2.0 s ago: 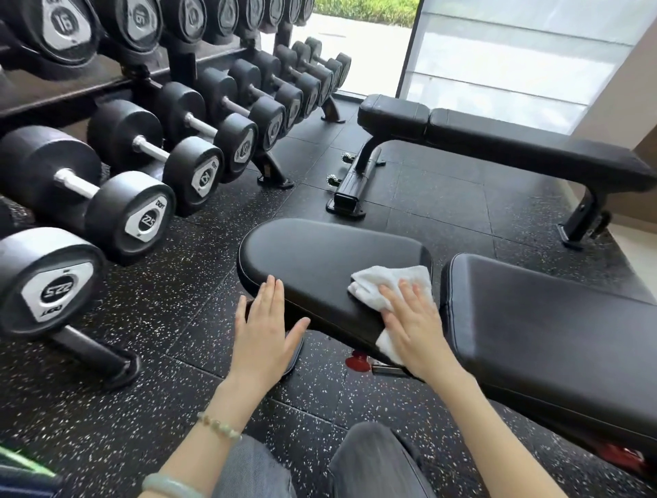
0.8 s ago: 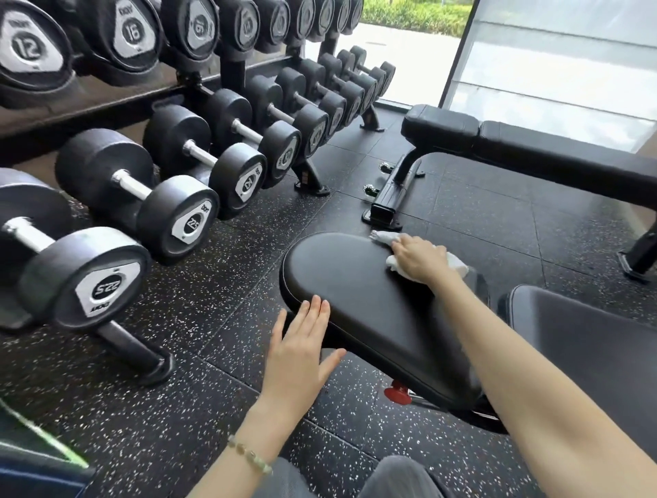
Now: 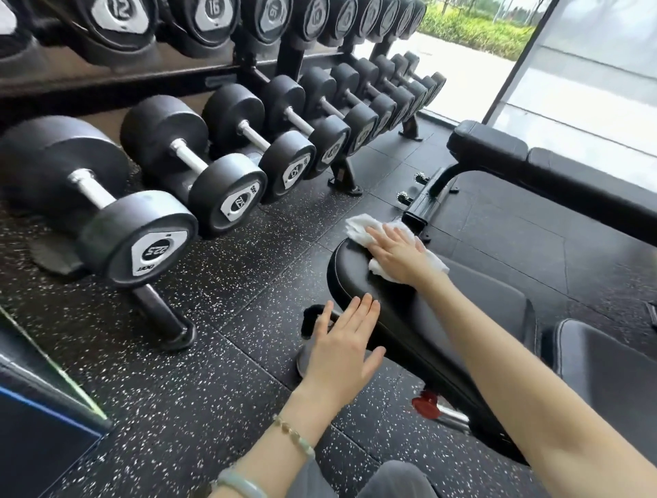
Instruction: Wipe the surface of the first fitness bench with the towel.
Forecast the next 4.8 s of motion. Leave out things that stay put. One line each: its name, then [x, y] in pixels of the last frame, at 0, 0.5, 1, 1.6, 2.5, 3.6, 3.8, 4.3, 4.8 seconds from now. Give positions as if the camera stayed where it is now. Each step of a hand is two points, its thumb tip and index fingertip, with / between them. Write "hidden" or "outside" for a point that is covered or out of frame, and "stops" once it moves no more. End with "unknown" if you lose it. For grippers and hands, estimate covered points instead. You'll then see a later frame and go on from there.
white towel: [388, 244] [353, 249] [392, 321] [373, 299] [453, 343] outside outside outside outside
left hand: [380, 348]/[372, 307] [301, 343]/[312, 315] [310, 340]/[319, 313] [316, 303]/[329, 271] [388, 364]/[399, 328] [546, 457]/[561, 422] [545, 462]/[562, 428] [597, 486]/[619, 445] outside/[636, 475]
right hand: [371, 253]/[365, 233] [325, 245]/[321, 254] [374, 347]/[366, 321] [343, 288]/[365, 271] [422, 338]/[433, 317] outside outside outside outside

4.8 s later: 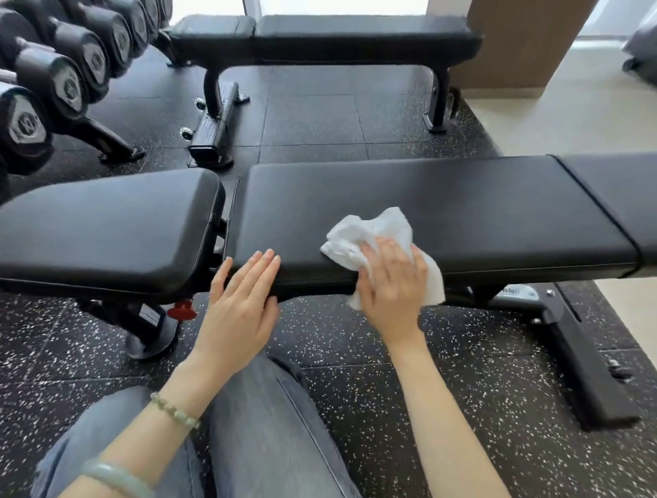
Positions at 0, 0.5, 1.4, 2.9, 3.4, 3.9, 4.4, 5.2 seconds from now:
white towel: [380, 252] [376, 251] [423, 246] [536, 245] [486, 251] [597, 246] outside outside
left hand: [270, 294]/[273, 259] [308, 280]/[300, 243] [332, 279]/[311, 247] [429, 289]/[419, 256] [435, 315]/[435, 266] [463, 329]/[467, 266] [591, 316]/[620, 257] outside
right hand: [365, 257]/[368, 238] [355, 249]/[356, 230] [410, 245]/[408, 231] [519, 246]/[520, 229] [461, 265]/[467, 238] [577, 250]/[577, 228] outside outside

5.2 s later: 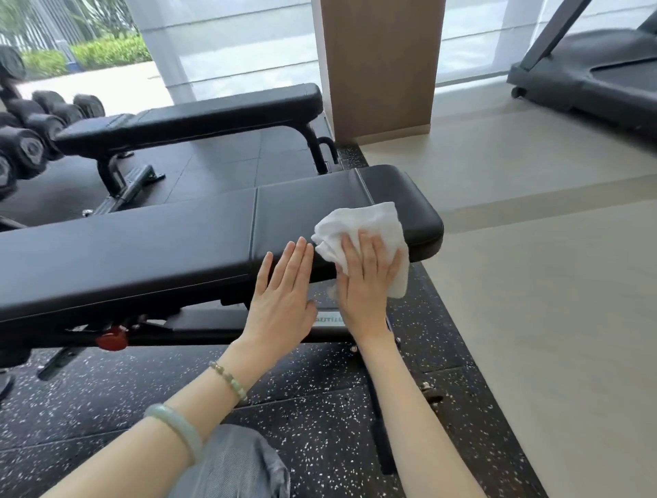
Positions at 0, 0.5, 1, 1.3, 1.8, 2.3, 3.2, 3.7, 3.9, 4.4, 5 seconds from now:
white towel: [362, 242] [380, 240] [410, 228] [428, 219] [432, 201] [405, 172] [348, 177] [223, 200] [208, 202] [194, 207] [215, 193]
left hand: [304, 304]/[304, 249] [308, 304]/[311, 253] [364, 244]/[370, 206] [389, 231]/[391, 211] [389, 188]/[383, 186] [364, 181]/[355, 176] [267, 187]/[257, 197] [167, 203]/[164, 211] [134, 213]/[127, 218] [124, 217]/[112, 220] [113, 237]/[114, 221]
right hand: [343, 258]/[347, 232] [356, 252]/[366, 230] [395, 233]/[403, 215] [418, 226]/[433, 211] [436, 198]/[438, 193] [407, 164]/[407, 174] [324, 174]/[336, 188] [202, 195]/[212, 211] [186, 199]/[197, 213] [173, 200]/[185, 220] [189, 181]/[217, 209]

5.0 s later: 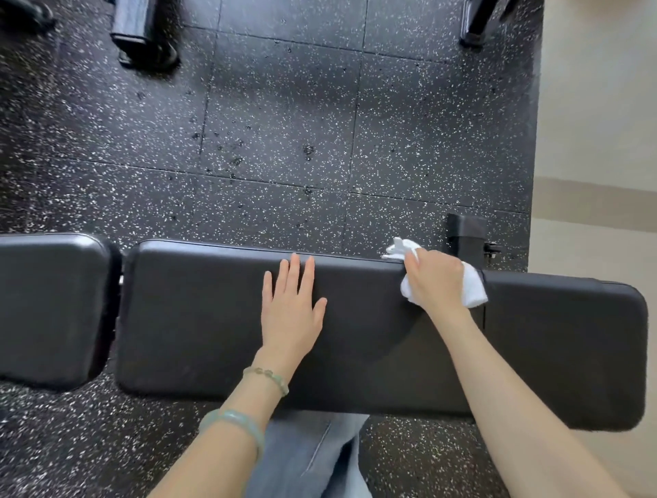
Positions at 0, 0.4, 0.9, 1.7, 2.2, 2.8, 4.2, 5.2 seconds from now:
white towel: [436, 275] [369, 270] [266, 257] [221, 250] [244, 250] [138, 243] outside [31, 241]
left hand: [318, 304]/[305, 265] [269, 296]/[258, 261] [181, 281]/[180, 262] [152, 280]/[148, 260] [146, 286]/[146, 259] [46, 277]/[28, 254] outside outside
right hand: [414, 257]/[413, 259] [350, 262]/[345, 247] [242, 235]/[250, 257] [196, 235]/[203, 251] [213, 238]/[230, 246] [105, 233]/[118, 243] outside outside/[30, 230]

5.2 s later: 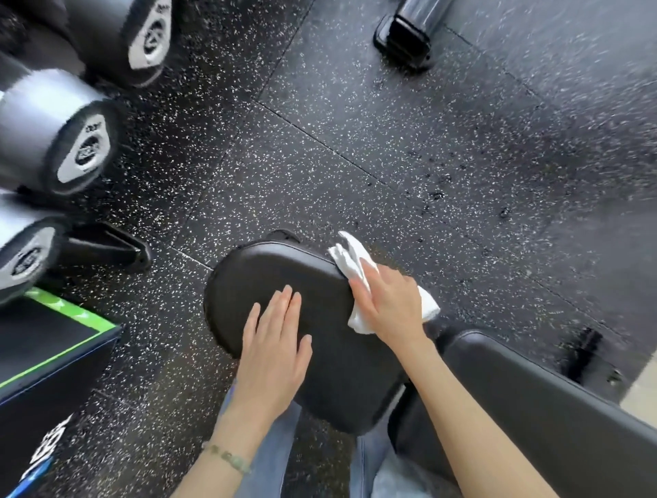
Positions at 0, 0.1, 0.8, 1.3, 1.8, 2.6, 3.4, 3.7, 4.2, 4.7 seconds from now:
white towel: [378, 287] [392, 292] [473, 365] [453, 374] [414, 437] [472, 460] [520, 488] [554, 497] outside [585, 433]
left hand: [304, 334]/[293, 299] [317, 340]/[305, 305] [363, 393]/[360, 351] [378, 435]/[371, 394] [363, 468]/[365, 427] [366, 472]/[379, 434] [393, 494]/[410, 457] outside/[437, 468] outside/[460, 476] outside/[473, 475]
right hand: [360, 276]/[354, 260] [375, 284]/[380, 268] [469, 392]/[472, 363] [452, 397]/[435, 364] [408, 456]/[392, 428] [461, 482]/[473, 456] outside/[519, 485] outside/[561, 490] outside/[584, 491] [551, 468]/[577, 436]

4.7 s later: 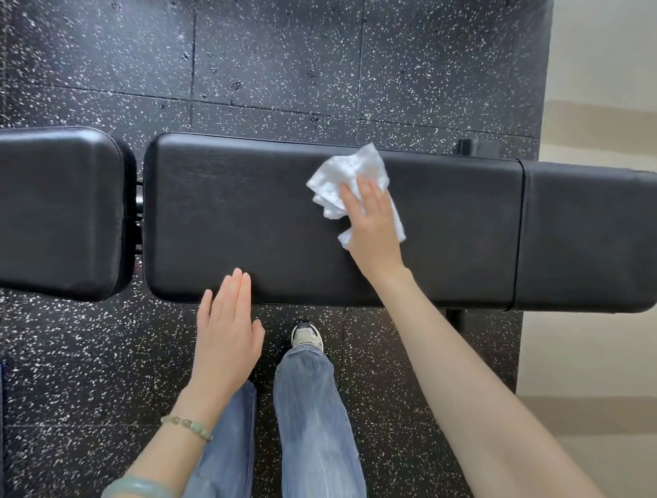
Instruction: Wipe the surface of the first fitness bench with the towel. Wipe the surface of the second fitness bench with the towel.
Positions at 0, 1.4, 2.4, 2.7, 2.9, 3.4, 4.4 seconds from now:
white towel: [354, 191] [408, 309] hidden hidden hidden hidden hidden
left hand: [249, 320]/[241, 280] [222, 387]/[218, 332] unknown
right hand: [351, 245]/[346, 197] [415, 358]/[404, 312] unknown

